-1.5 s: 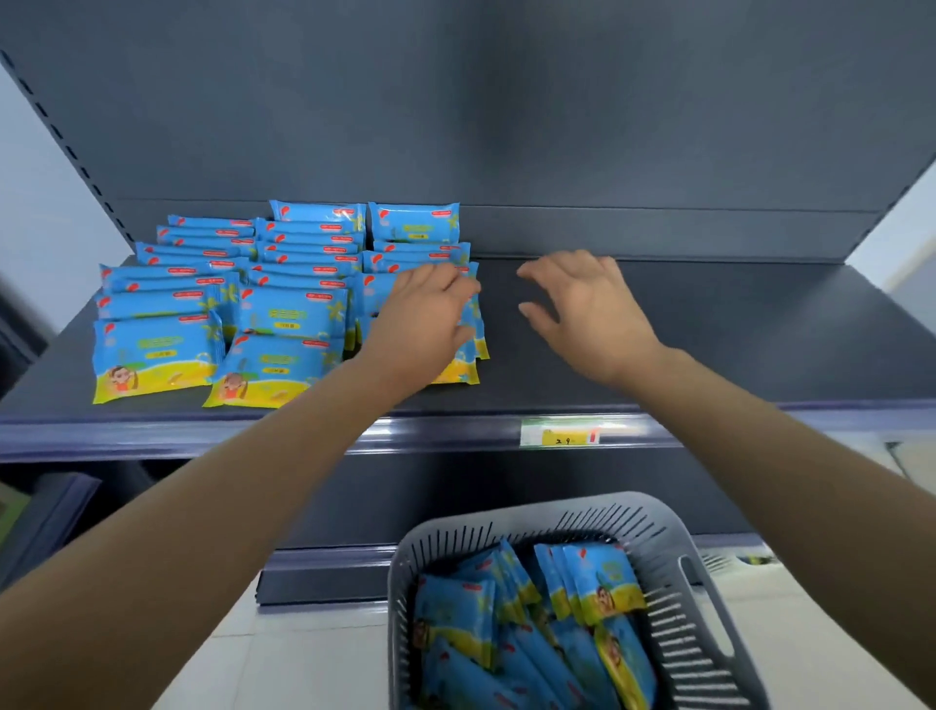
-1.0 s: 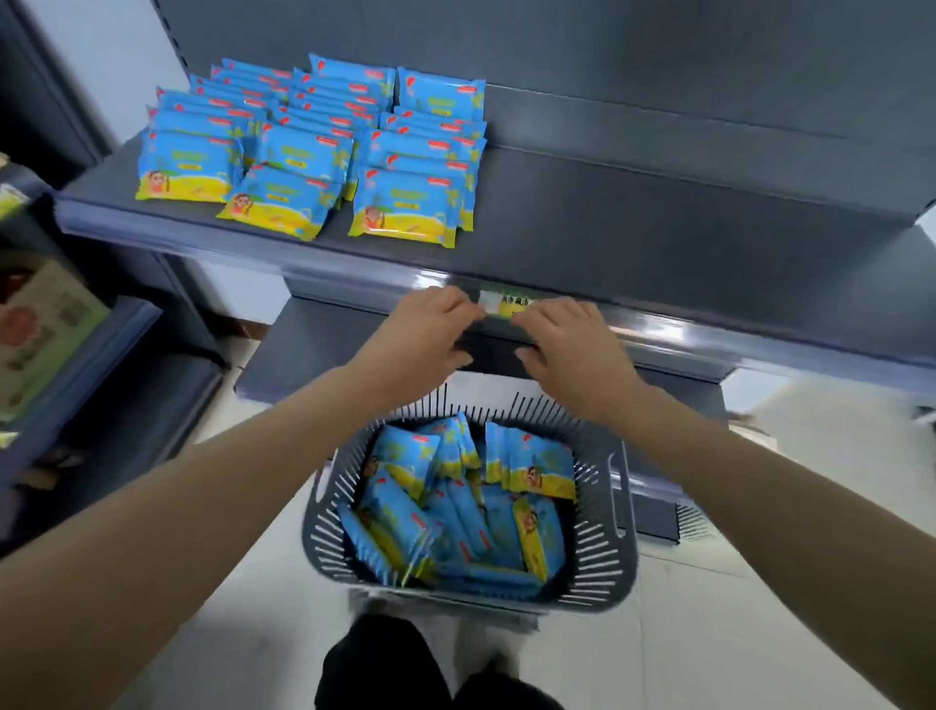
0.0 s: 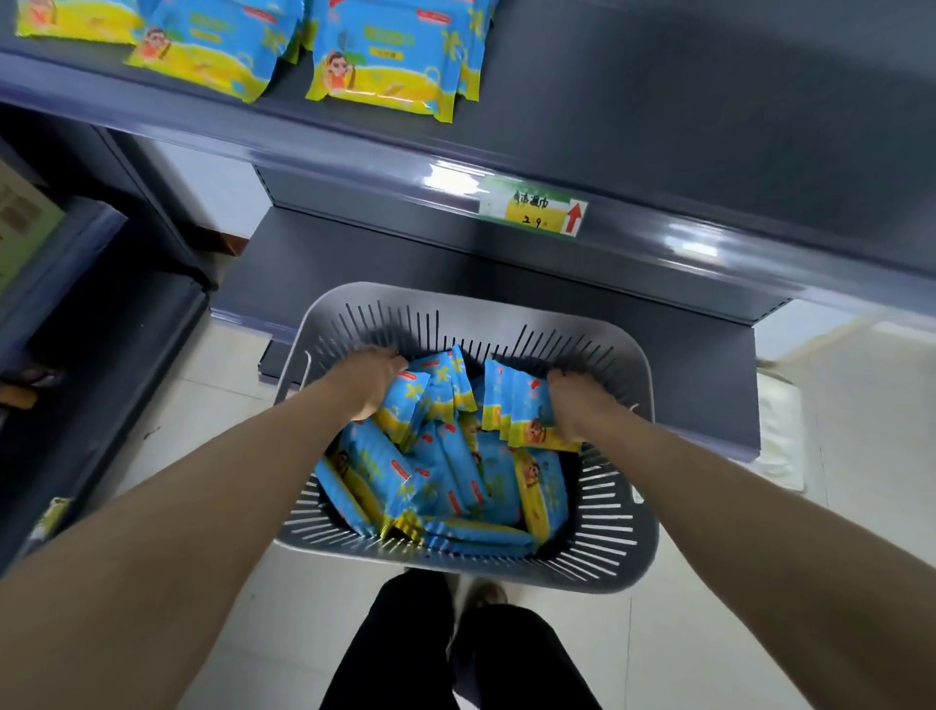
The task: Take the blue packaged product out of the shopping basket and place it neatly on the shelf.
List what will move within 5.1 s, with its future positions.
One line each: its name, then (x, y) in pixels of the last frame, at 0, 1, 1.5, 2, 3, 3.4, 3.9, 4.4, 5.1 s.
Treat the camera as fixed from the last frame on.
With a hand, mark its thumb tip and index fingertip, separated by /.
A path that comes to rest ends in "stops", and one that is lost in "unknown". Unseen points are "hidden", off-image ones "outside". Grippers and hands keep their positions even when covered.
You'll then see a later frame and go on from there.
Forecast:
blue and yellow wipes pack: (544, 414) outside outside outside outside stops
blue and yellow wipes pack: (401, 405) (530, 101) (575, 80) (587, 34) (570, 20) stops
blue and yellow wipes pack: hidden (535, 404) (535, 404) (535, 404) (535, 404) (535, 404) (535, 404) (531, 404) (582, 291)
blue and yellow wipes pack: hidden (390, 401) (390, 401) (390, 401) (390, 401) (390, 401) (390, 401) (400, 406) (460, 342)
left hand: (371, 387)/(404, 357) (482, 56)/(497, 53) (551, 18)/(577, 10) outside outside (485, 111)/(498, 10) (404, 381)/(423, 341) (386, 387)/(411, 367) (456, 338)/(453, 306)
right hand: (552, 416)/(557, 380) outside outside outside outside (583, 67)/(599, 10) (522, 378)/(508, 344) (537, 418)/(530, 360) (593, 280)/(593, 245)

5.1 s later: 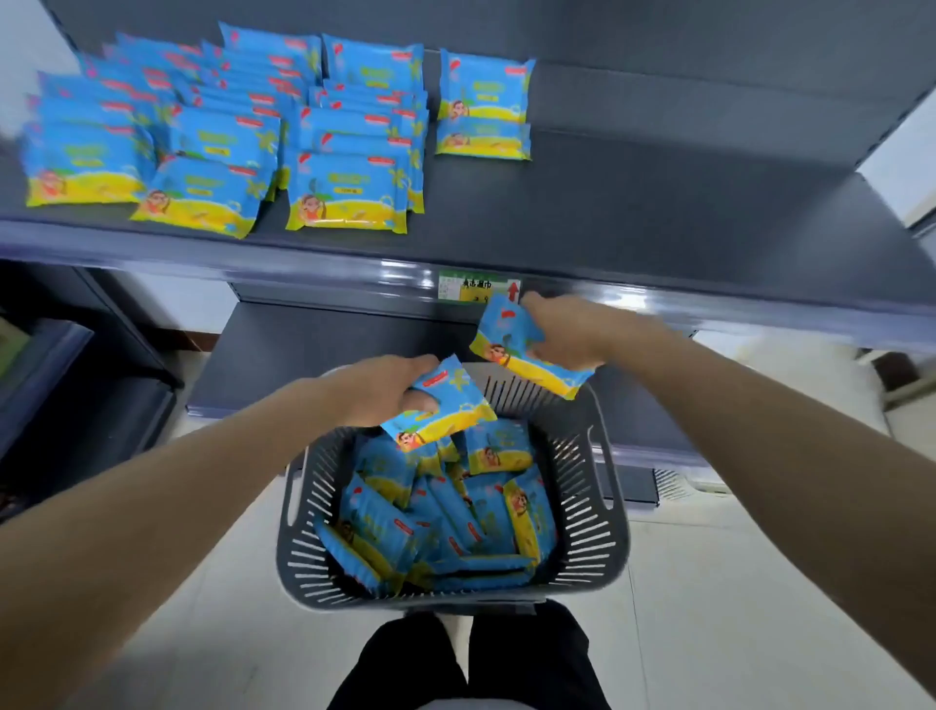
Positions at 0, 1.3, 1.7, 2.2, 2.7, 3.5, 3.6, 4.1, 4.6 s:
blue and yellow wipes pack: (529, 348) (491, 132) (503, 117) (496, 124) stops
blue and yellow wipes pack: (439, 405) (480, 182) (482, 165) stops
blue and yellow wipes pack: hidden hidden hidden hidden hidden (428, 460) (428, 460) (398, 454) (411, 440)
blue and yellow wipes pack: hidden hidden hidden hidden hidden (402, 550) (402, 550) (389, 531) (381, 503)
left hand: (434, 402)/(427, 375) (470, 170)/(476, 139) (478, 151)/(484, 120) (485, 111)/(492, 73) (459, 134)/(457, 46) (411, 458)/(414, 407) (401, 485)/(405, 430) (358, 518)/(377, 476) (348, 475)/(363, 468)
right hand: (535, 340)/(531, 313) (504, 119)/(493, 100) (524, 95)/(515, 81) (544, 109)/(539, 63) (519, 141)/(536, 61) (484, 431)/(463, 390) (470, 454)/(452, 417) (414, 473)/(403, 439) (410, 455)/(415, 453)

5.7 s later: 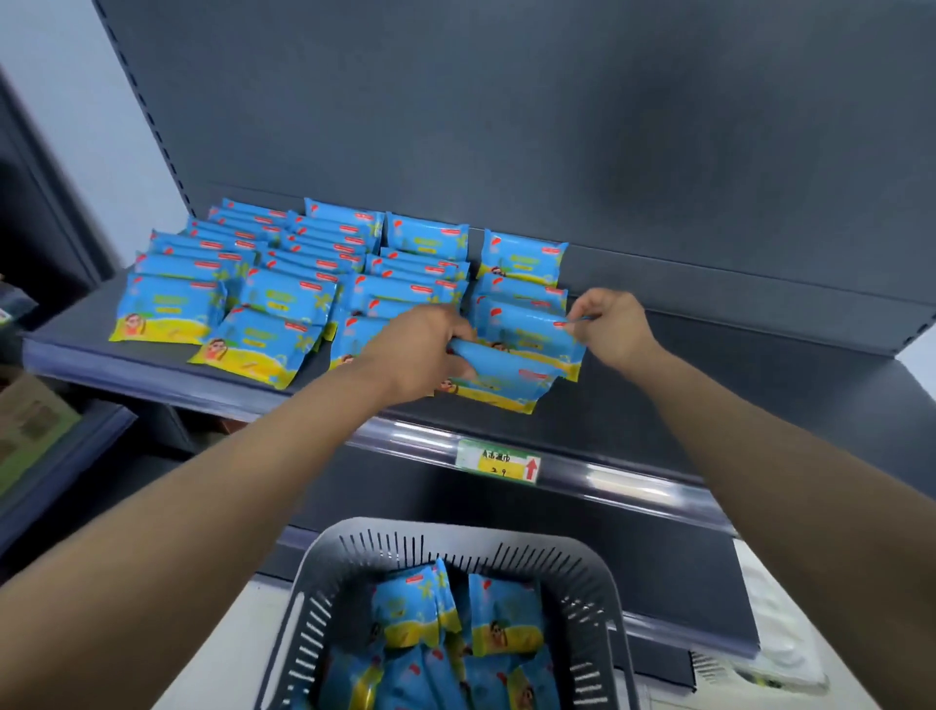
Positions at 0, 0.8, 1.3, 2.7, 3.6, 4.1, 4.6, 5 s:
blue and yellow wipes pack: (529, 337) (533, 315) (524, 317) (524, 317) (524, 317) (524, 317) (524, 317) hidden
blue and yellow wipes pack: (497, 376) (517, 348) (504, 356) (504, 356) (504, 356) (504, 356) (504, 356) hidden
blue and yellow wipes pack: (506, 613) (506, 613) (506, 613) (504, 623) (451, 636) (536, 456) (555, 377) (531, 343)
blue and yellow wipes pack: hidden hidden hidden outside (358, 681) (434, 532) (463, 422) (479, 389)
left hand: (471, 374)/(452, 364) (498, 338)/(495, 302) (489, 303)/(492, 250) (365, 677)/(376, 625) (349, 671)/(358, 645) (409, 508)/(415, 483) (433, 401)/(431, 377) (449, 367)/(445, 347)
right hand: (564, 330)/(573, 324) (571, 312)/(570, 292) (565, 296)/(574, 248) (455, 672)/(451, 626) (462, 634)/(457, 624) (574, 464)/(577, 453) (550, 372)/(559, 371) (541, 330)/(537, 325)

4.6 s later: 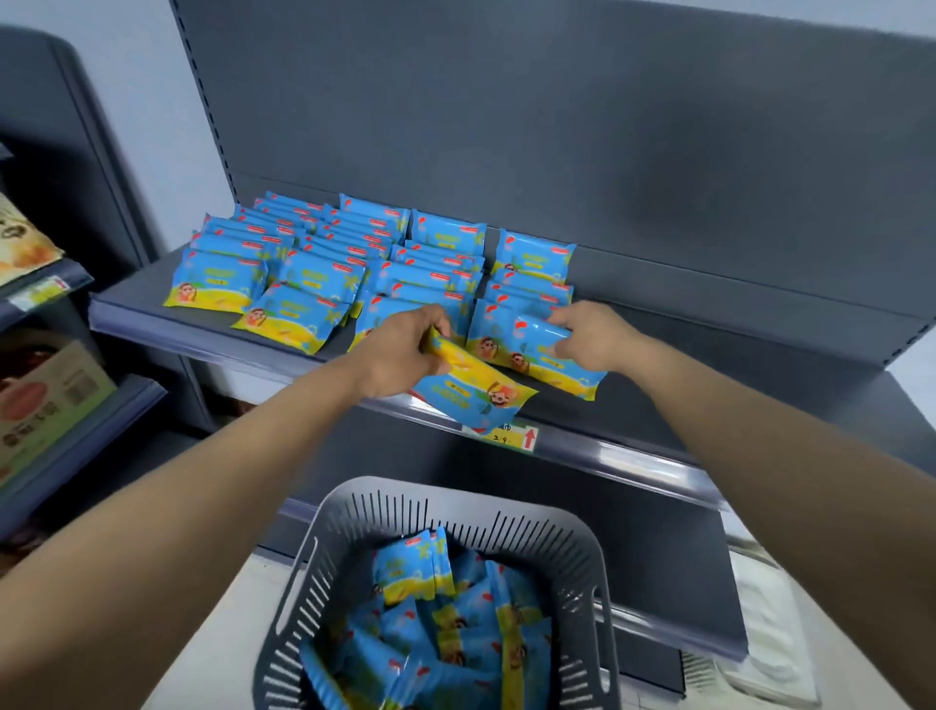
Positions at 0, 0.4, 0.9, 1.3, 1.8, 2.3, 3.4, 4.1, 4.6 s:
blue and yellow wipes pack: (556, 356) (535, 331) (533, 313) (543, 307) (548, 332) stops
blue and yellow wipes pack: (471, 384) (488, 357) (525, 348) (528, 353) (520, 365) stops
blue and yellow wipes pack: hidden hidden hidden hidden hidden (506, 672) (508, 600) (532, 529) (709, 334)
blue and yellow wipes pack: hidden hidden hidden hidden hidden outside (440, 685) (475, 588) (656, 405)
left hand: (446, 363)/(446, 341) (461, 337)/(459, 319) (497, 336)/(490, 318) (511, 329)/(505, 283) (514, 289)/(520, 218) (487, 450)/(494, 380) (423, 661)/(421, 649) (444, 560)/(451, 547) (609, 383)/(614, 376)
right hand: (551, 350)/(560, 349) (547, 317)/(543, 312) (568, 294)/(557, 285) (576, 295)/(569, 278) (589, 275)/(604, 222) (550, 430)/(564, 370) (534, 612)/(502, 551) (527, 511)/(525, 492) (707, 310)/(696, 308)

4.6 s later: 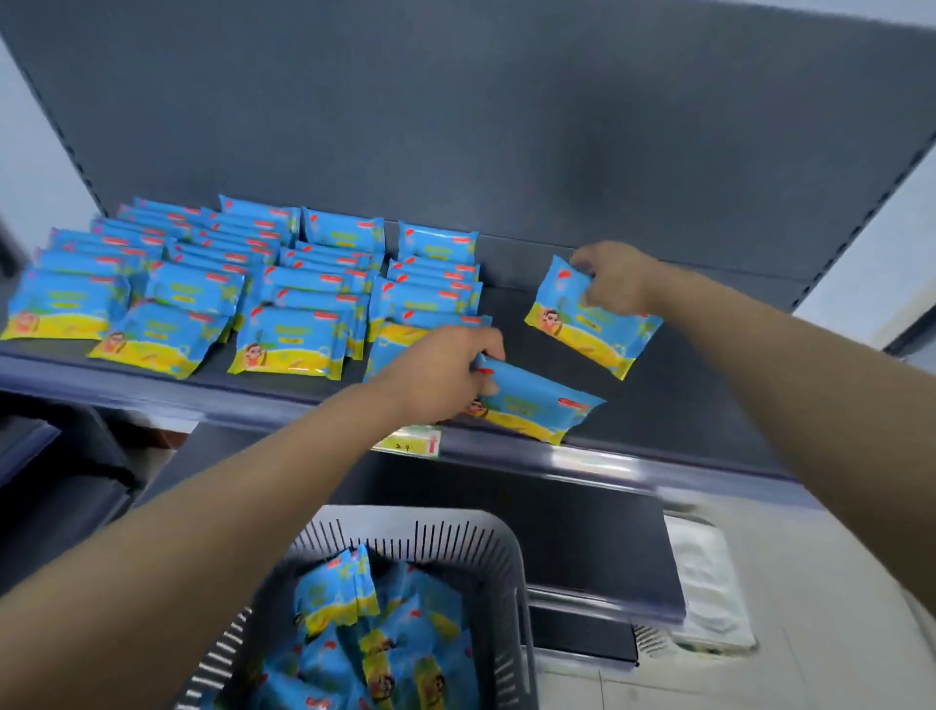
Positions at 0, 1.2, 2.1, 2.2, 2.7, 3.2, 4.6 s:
blue and yellow wipes pack: (592, 318) (551, 253) (527, 266) stops
blue and yellow wipes pack: (529, 400) (529, 279) (522, 314) stops
blue and yellow wipes pack: hidden hidden hidden hidden outside (380, 638) (476, 421)
blue and yellow wipes pack: hidden hidden hidden hidden outside outside (378, 539)
left hand: (491, 380)/(495, 372) (506, 266)/(499, 242) (511, 231)/(502, 170) (499, 241)/(485, 171) (363, 579)/(360, 515) (305, 657)/(307, 618) (367, 519)/(361, 498)
right hand: (592, 294)/(582, 292) (557, 226)/(537, 224) (550, 216)/(569, 134) (547, 222)/(569, 133) (432, 501)/(434, 437) (400, 633)/(410, 595) (497, 413)/(501, 403)

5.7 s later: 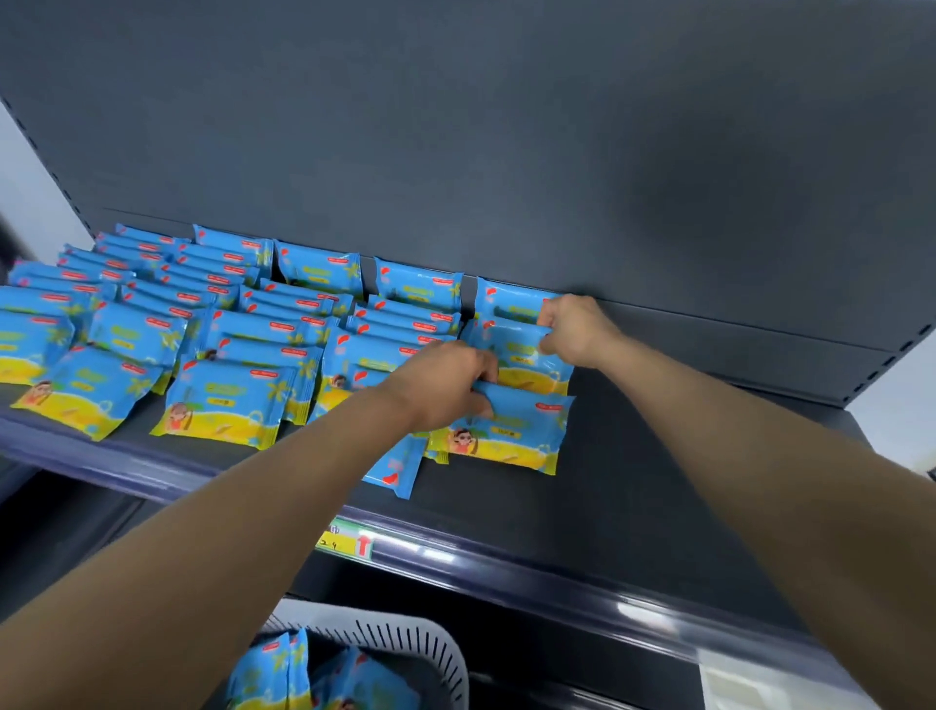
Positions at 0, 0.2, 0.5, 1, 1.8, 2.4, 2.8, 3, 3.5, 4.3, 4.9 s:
blue and yellow wipes pack: (505, 427) (505, 407) (517, 390) stops
blue and yellow wipes pack: (259, 675) (259, 675) (259, 675) (259, 675) (259, 675) (259, 675) (261, 680) (270, 671) (249, 680) (359, 552) (567, 453)
blue and yellow wipes pack: outside outside outside outside outside outside outside outside outside outside (430, 613)
left hand: (489, 407)/(488, 387) (496, 388)/(487, 371) (505, 362)/(505, 344) (464, 340)/(471, 293) (38, 621)/outside outside/(226, 689) outside/(249, 703) outside outside (220, 709)/(252, 666) (431, 546)/(452, 489)
right hand: (550, 345)/(553, 333) (549, 342)/(553, 335) (570, 312)/(559, 304) (519, 335)/(535, 288) (139, 564)/(165, 443) outside/(294, 669) (270, 693)/(291, 680) (269, 684)/(309, 666) (287, 690)/(275, 698) (411, 564)/(410, 484) (623, 470)/(609, 439)

